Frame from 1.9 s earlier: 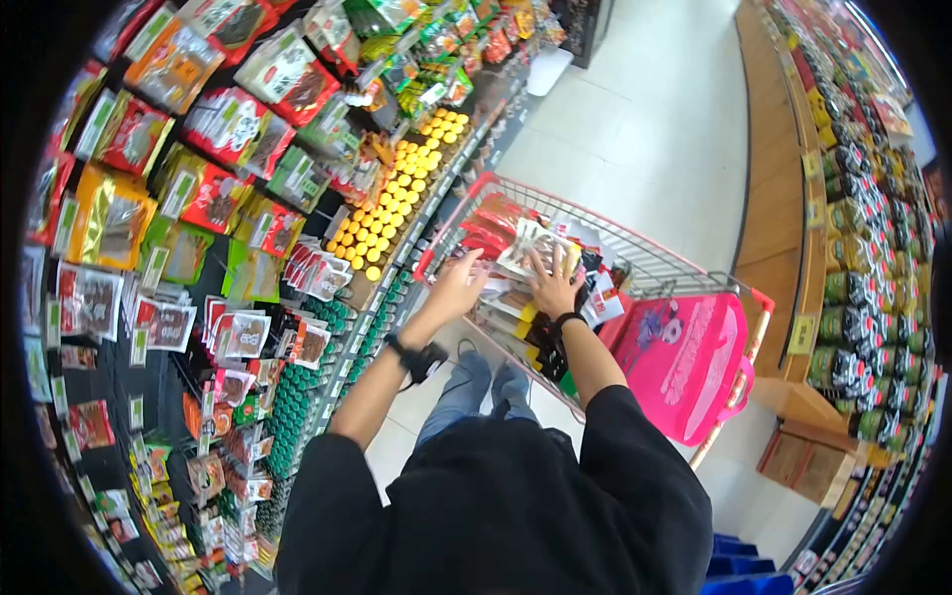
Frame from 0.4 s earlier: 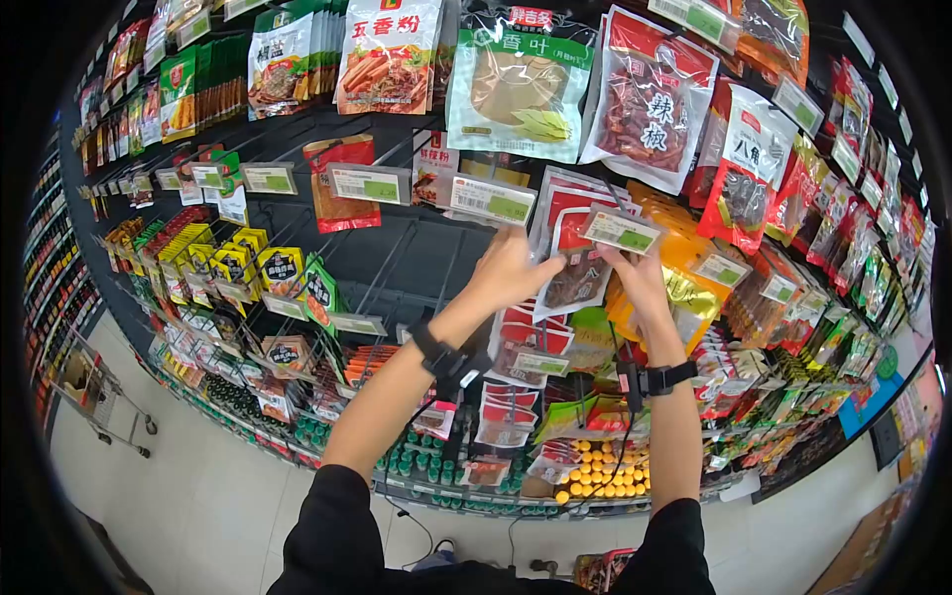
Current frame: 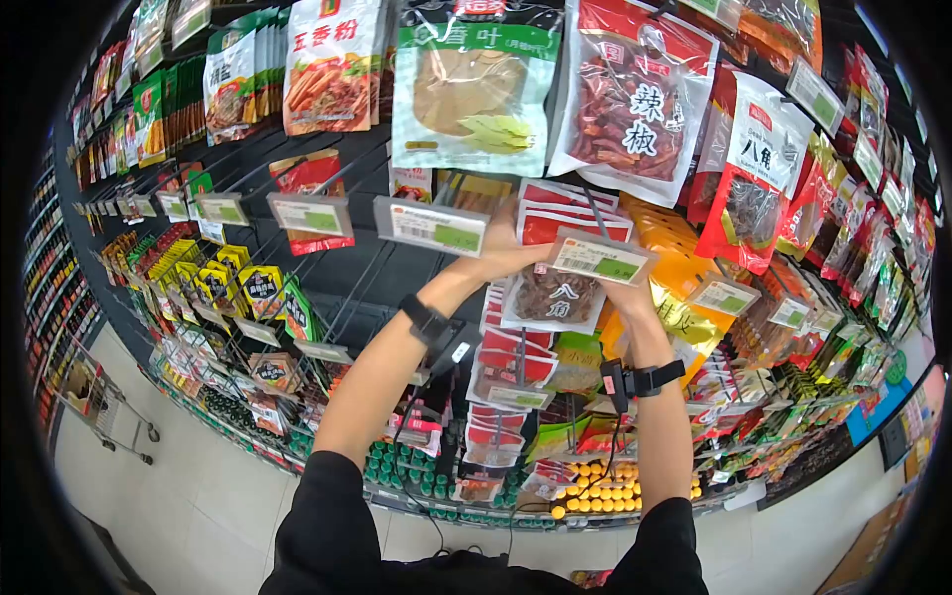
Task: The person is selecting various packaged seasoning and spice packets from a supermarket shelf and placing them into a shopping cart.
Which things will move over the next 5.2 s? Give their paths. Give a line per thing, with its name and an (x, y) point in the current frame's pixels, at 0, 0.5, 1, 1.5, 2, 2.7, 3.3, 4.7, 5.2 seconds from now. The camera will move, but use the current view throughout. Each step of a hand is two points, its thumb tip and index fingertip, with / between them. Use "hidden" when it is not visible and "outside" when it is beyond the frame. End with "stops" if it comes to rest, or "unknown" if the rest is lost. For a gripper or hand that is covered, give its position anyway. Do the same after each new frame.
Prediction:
red and white star anise packets: (556, 277) (566, 278) (564, 304) (566, 400) outside hidden outside outside outside
left hand: (568, 248)/(538, 198) (557, 244)/(521, 197) (556, 250)/(557, 238) (569, 336)/(573, 323) (622, 583)/(625, 576) outside outside (595, 533)/(603, 531) (649, 396)/(644, 374)
right hand: (583, 269)/(594, 240) (589, 245)/(604, 222) (587, 264)/(605, 238) (602, 348)/(621, 329) outside/(656, 594) outside outside outside outside

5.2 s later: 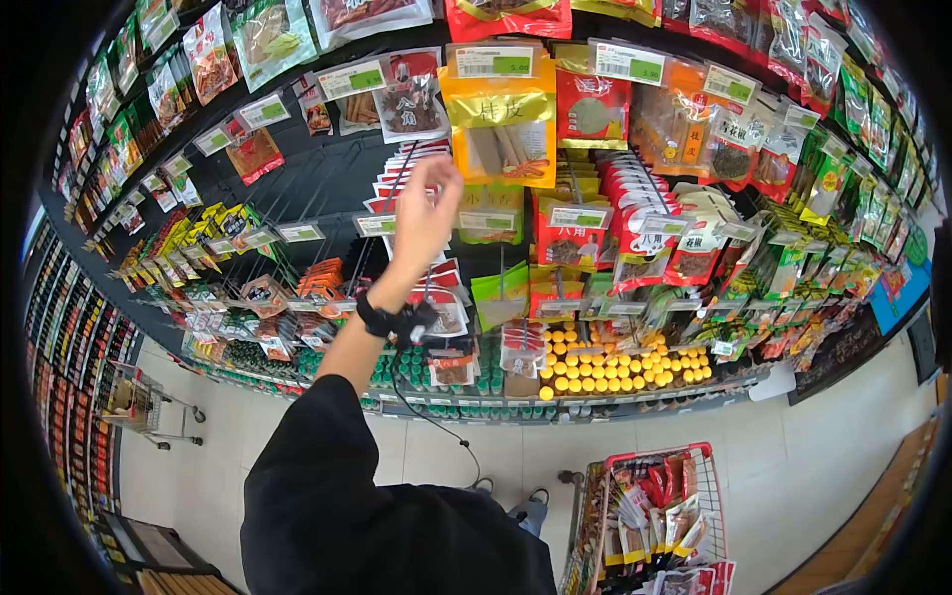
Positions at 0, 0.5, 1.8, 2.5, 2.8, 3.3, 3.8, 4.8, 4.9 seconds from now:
yellow cinnamon bark packets: (501, 116) (501, 116) (516, 123) (508, 129) (506, 121) (502, 119) (504, 124) (581, 251) (666, 369)
left hand: (459, 180)/(450, 161) (489, 90)/(466, 74) (469, 74)/(455, 49) (478, 74)/(463, 66) (477, 69)/(476, 58) (477, 70)/(486, 68) (474, 77)/(484, 72) (542, 156)/(544, 145) (612, 239)/(608, 219)
right hand: (584, 594)/outside (634, 576)/(636, 576) (539, 92)/(543, 77) (540, 91)/(542, 83) (530, 89)/(532, 76) (522, 76)/(523, 66) (523, 83)/(524, 68) (603, 171)/(612, 149) (689, 289)/(702, 256)

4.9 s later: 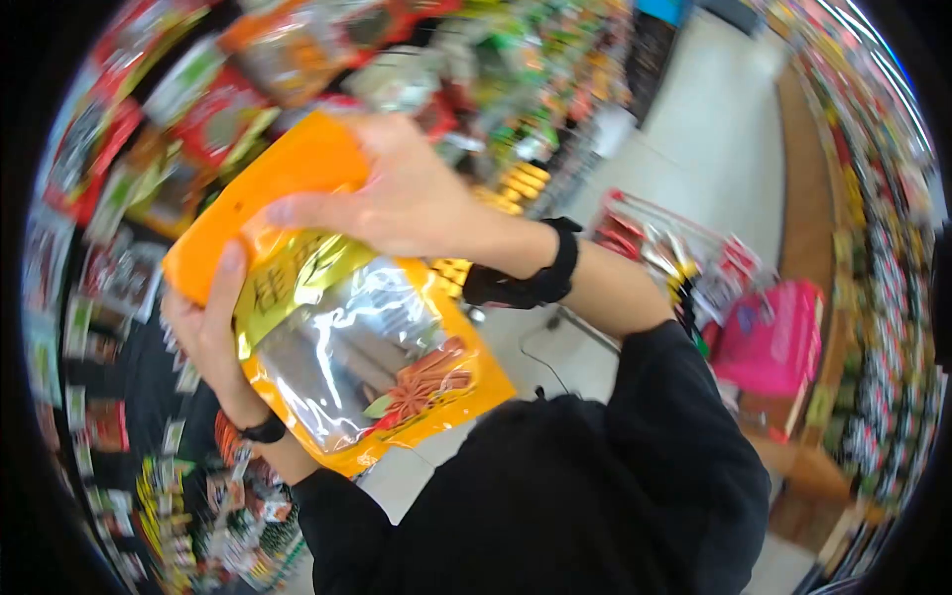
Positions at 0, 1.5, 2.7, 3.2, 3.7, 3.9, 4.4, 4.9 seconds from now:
yellow cinnamon bark packets: (339, 297) (731, 317) (722, 314) (712, 333) stops
yellow cinnamon bark packets: (161, 186) (161, 186) (161, 186) (161, 186) (178, 177) (170, 176) (166, 160) (185, 157)
left hand: (228, 247)/(224, 231) (723, 320)/(729, 306) (722, 304)/(715, 281) (411, 233)/(407, 217) (152, 210)/(141, 210) (147, 196)/(123, 217) (132, 196)/(117, 205) (144, 165)/(145, 165)
right hand: (280, 223)/(278, 176) (748, 328)/(746, 321) (716, 333)/(722, 305) (616, 263)/(598, 250) (178, 198)/(169, 183) (156, 177)/(148, 163) (161, 162)/(144, 165) (158, 156)/(143, 152)

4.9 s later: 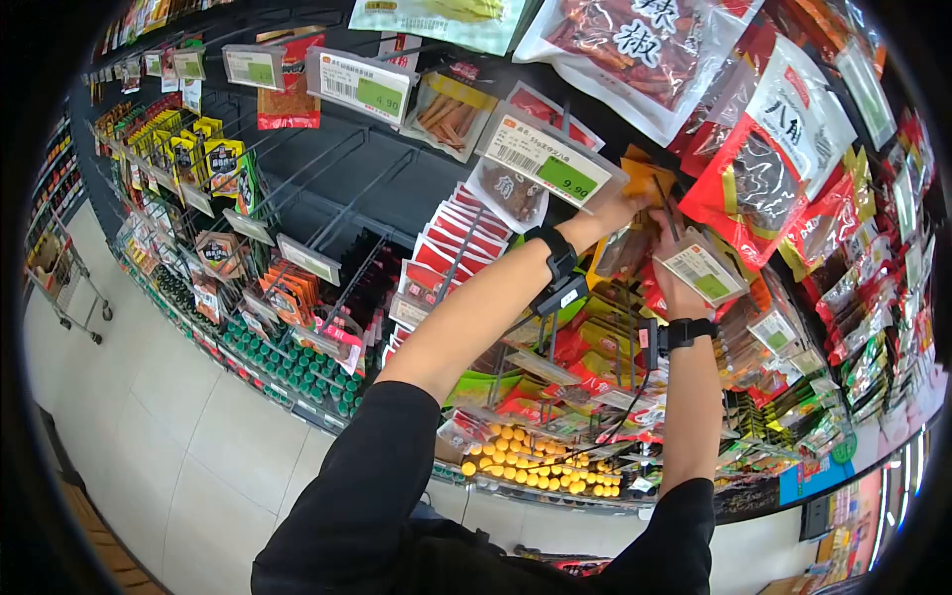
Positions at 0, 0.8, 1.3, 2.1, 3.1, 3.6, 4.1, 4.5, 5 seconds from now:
yellow cinnamon bark packets: (628, 223) (632, 367) outside outside outside outside stops
left hand: (646, 196)/(638, 188) (688, 326)/(688, 307) outside outside outside outside (631, 536)/(636, 532) (680, 428)/(682, 412) (702, 325)/(679, 295)
right hand: (661, 224)/(667, 203) (713, 363)/(703, 339) outside outside outside outside outside outside outside

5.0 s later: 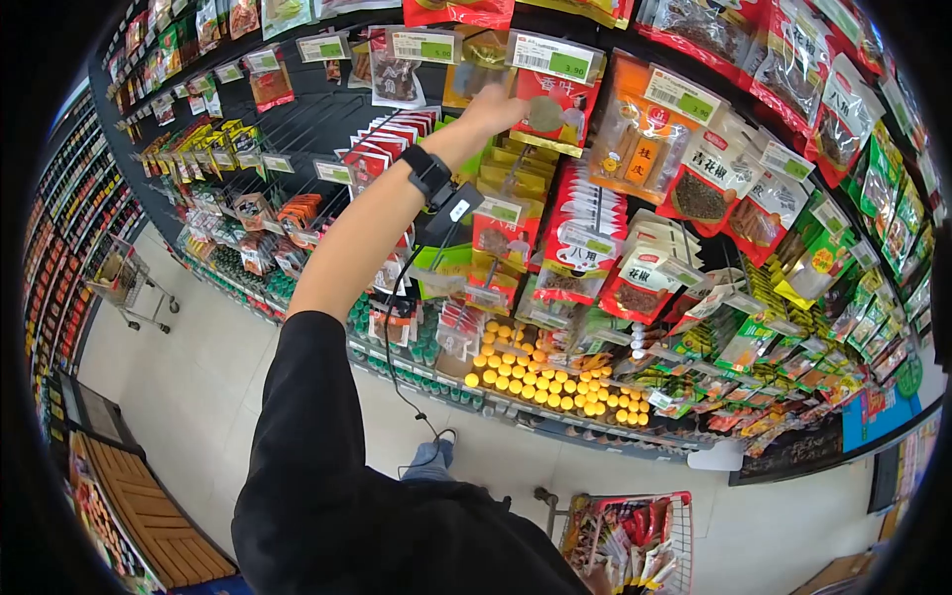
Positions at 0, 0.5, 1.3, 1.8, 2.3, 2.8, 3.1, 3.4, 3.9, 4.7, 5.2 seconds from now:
red and gold bay leaf packets: (552, 101) (557, 106) (550, 106) (551, 100) (557, 101) (543, 105) (526, 111) (518, 128) (500, 286) outside outside
left hand: (530, 108)/(515, 99) (547, 77)/(525, 48) (555, 67)/(553, 57) (555, 61)/(545, 43) (546, 58)/(547, 47) (528, 55)/(535, 59) (519, 50)/(532, 55) (522, 72)/(529, 71) (515, 198)/(524, 189) outside (626, 591)/(645, 569)
right hand: (585, 563)/(590, 559) (582, 153)/(590, 135) (573, 75)/(601, 62) (565, 72)/(591, 59) (567, 55)/(583, 49) (583, 65)/(579, 62) (578, 68)/(580, 63) (573, 81)/(588, 77) (571, 229)/(595, 219) outside outside

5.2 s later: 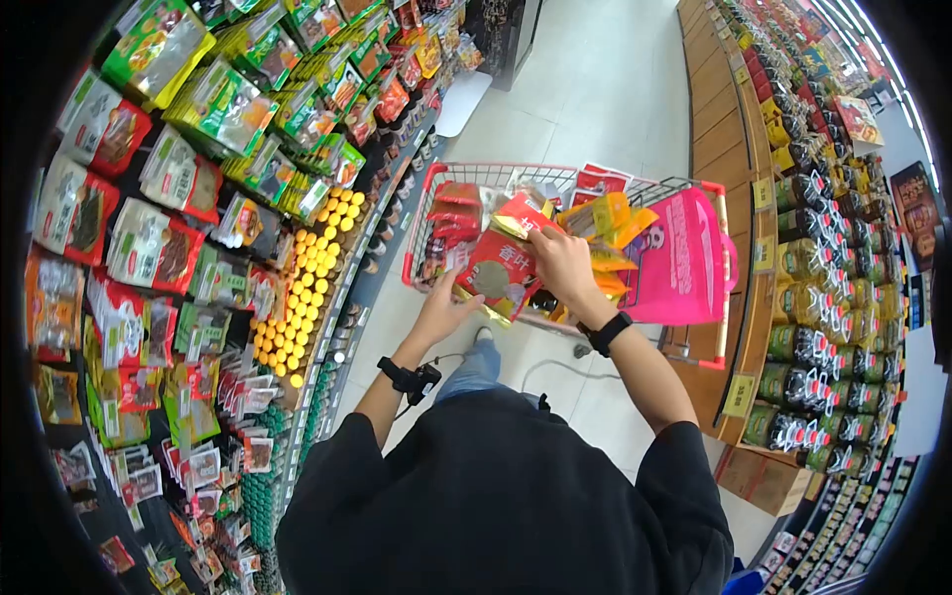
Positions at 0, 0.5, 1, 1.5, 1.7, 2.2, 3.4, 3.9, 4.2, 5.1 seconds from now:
red and gold bay leaf packets: (504, 262) (564, 183) (544, 177) (553, 185) (558, 191) (550, 203) hidden hidden hidden hidden
orange and clear cinnamon packets: (52, 305) (52, 305) (52, 305) (52, 305) (52, 305) (52, 305) (52, 305) (52, 305) (50, 300) (62, 282)
left hand: (480, 301)/(463, 267) (538, 244)/(528, 226) (535, 244)/(513, 230) (541, 218)/(547, 185) (544, 218)/(547, 187) (517, 214)/(505, 180) unknown
right hand: (538, 254)/(536, 245) (584, 189)/(578, 181) (556, 193)/(544, 181) (565, 200)/(567, 181) (576, 208)/(585, 183) (583, 219)/(601, 189) (263, 414)/(256, 413) (64, 323)/(53, 302) unknown

